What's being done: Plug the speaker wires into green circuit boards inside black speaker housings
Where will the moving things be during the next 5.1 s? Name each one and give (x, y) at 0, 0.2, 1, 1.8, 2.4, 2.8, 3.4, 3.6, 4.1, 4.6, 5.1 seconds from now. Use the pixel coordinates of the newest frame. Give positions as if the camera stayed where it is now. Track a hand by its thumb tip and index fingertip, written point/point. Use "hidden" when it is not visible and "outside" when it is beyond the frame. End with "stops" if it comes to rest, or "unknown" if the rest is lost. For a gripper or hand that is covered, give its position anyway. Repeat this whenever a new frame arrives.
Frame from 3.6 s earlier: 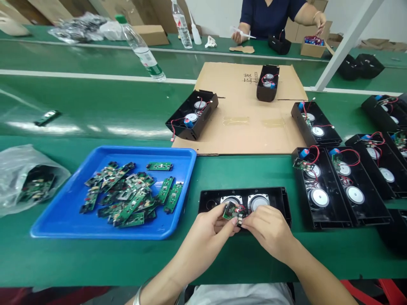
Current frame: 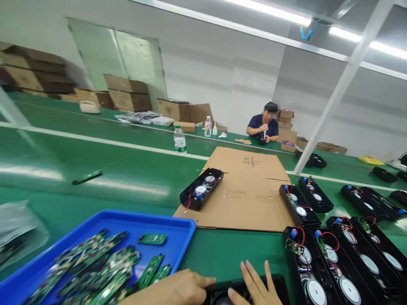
black speaker housing: (245, 294) (245, 299) outside outside stops
green circuit board: (153, 239) (153, 239) (152, 251) outside outside outside outside outside outside outside outside
left hand: outside (187, 279)/(194, 288) (151, 257)/(161, 242) outside outside/(184, 304) outside outside outside outside outside/(228, 302) outside
right hand: (237, 294)/(226, 287) (249, 301)/(238, 277) (222, 297)/(216, 284) outside outside outside outside (244, 296)/(232, 295) outside/(223, 302) outside outside

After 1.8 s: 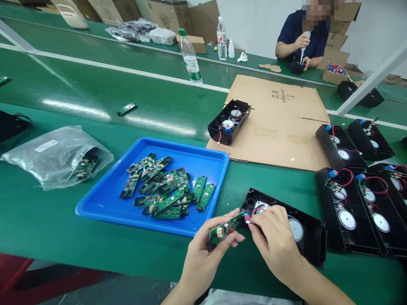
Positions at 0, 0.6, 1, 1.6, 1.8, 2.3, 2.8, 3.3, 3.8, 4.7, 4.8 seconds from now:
green circuit board: (226, 229) (233, 223) (239, 224) (242, 229) (242, 235) (257, 233) (269, 225) (271, 226) (275, 229) (268, 225) (270, 227)
left hand: (233, 231)/(231, 221) (223, 231)/(233, 211) (232, 238)/(237, 215) (238, 238)/(238, 214) (244, 243)/(242, 223) (264, 238)/(251, 223) (270, 232)/(268, 216) (270, 231)/(275, 220) (270, 229)/(283, 227) (269, 230)/(275, 221) (268, 231)/(275, 221)
right hand: (252, 221)/(248, 228) (248, 229)/(241, 241) (251, 223)/(246, 243) (254, 229)/(245, 235) (290, 219)/(277, 215) (273, 219)/(262, 214) (285, 231)/(278, 241) (282, 229)/(275, 239) (280, 226)/(272, 227) (282, 234)/(275, 225) (282, 225)/(277, 222)

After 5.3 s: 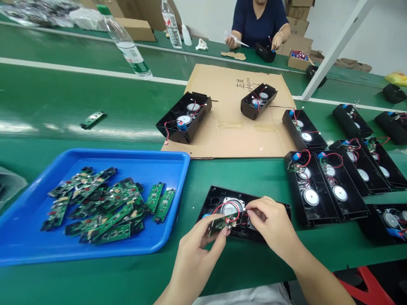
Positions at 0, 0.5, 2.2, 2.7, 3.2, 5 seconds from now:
black speaker housing: (245, 215) (245, 215) (241, 215) (243, 212) (353, 95) (336, 120)
green circuit board: (223, 223) (221, 221) (222, 220) (306, 134) (353, 86) (331, 108)
green circuit board: (93, 119) (93, 119) (93, 119) (93, 119) (93, 119) (63, 85)
right hand: (251, 210)/(245, 214) (243, 218)/(240, 226) (244, 224)/(250, 198) (258, 242)/(259, 208) (348, 102)/(373, 94) unknown

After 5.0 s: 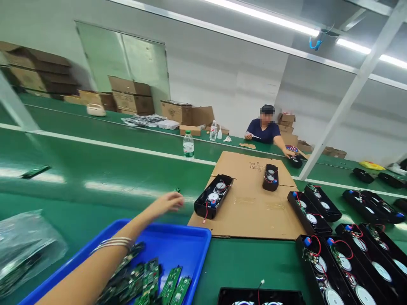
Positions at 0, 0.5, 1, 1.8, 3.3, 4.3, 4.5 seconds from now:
black speaker housing: (261, 297) outside outside stops
green circuit board: (179, 193) (168, 239) outside outside outside outside outside

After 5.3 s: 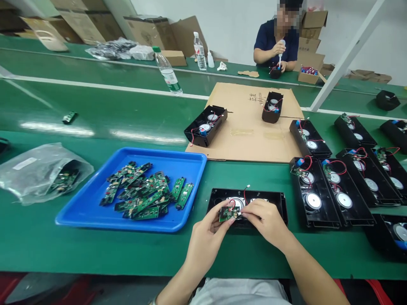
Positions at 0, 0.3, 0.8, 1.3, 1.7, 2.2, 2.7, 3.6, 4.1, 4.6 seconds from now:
left hand: (233, 218)/(231, 202) (235, 219)/(236, 205) (237, 218)/(237, 205) (238, 216)/(240, 209) (234, 216)/(239, 209) (228, 217)/(233, 210) (232, 217)/(236, 214) (231, 218)/(243, 214) (235, 217)/(241, 215) (236, 217)/(239, 216)
right hand: (244, 210)/(239, 216) (244, 210)/(242, 219) (247, 211)/(246, 220) (248, 211)/(246, 220) (244, 210)/(239, 203) (248, 198)/(248, 204) (254, 200)/(249, 203) (244, 214)/(243, 223) (244, 214)/(245, 225) (245, 211)/(240, 208)

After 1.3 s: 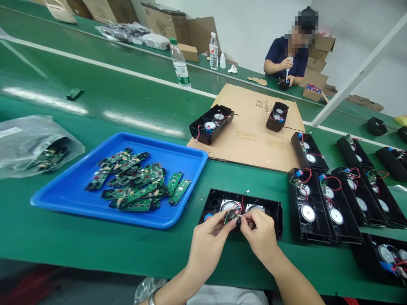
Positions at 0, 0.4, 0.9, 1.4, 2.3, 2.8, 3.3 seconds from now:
left hand: (235, 221)/(237, 214) (232, 220)/(238, 213) (226, 221)/(231, 213) (229, 221)/(233, 218) (228, 222)/(240, 219) (232, 221)/(238, 220) (233, 221)/(236, 221)
right hand: (245, 216)/(241, 226) (241, 214)/(237, 207) (247, 203)/(245, 210) (252, 206)/(246, 208) (240, 219)/(237, 228) (240, 219)/(239, 231) (241, 216)/(236, 212)

